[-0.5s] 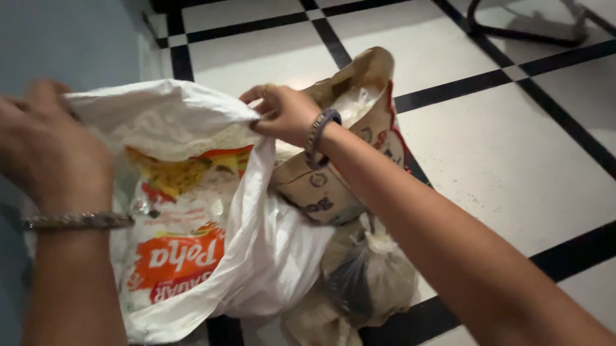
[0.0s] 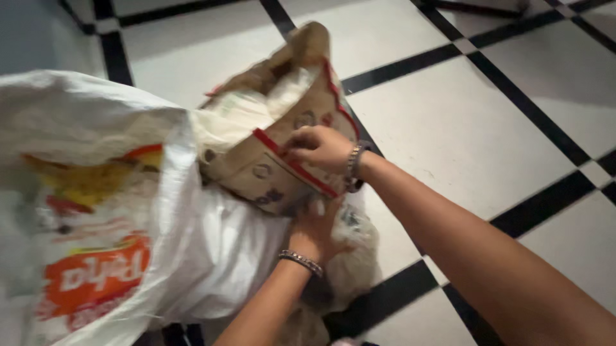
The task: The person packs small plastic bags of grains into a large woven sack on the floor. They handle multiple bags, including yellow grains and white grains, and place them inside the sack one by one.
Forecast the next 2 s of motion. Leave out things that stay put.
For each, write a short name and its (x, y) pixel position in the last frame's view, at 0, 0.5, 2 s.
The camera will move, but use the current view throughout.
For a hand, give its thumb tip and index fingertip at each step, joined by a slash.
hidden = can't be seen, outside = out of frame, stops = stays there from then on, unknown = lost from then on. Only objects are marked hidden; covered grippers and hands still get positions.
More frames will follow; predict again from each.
small knotted plastic bag with dark contents: (342, 255) (340, 243) (110, 227)
left hand: (351, 248)/(343, 189) (318, 216)/(325, 201) (126, 161)/(77, 115)
right hand: (294, 155)/(281, 150) (291, 177)/(280, 167) (107, 139)/(86, 97)

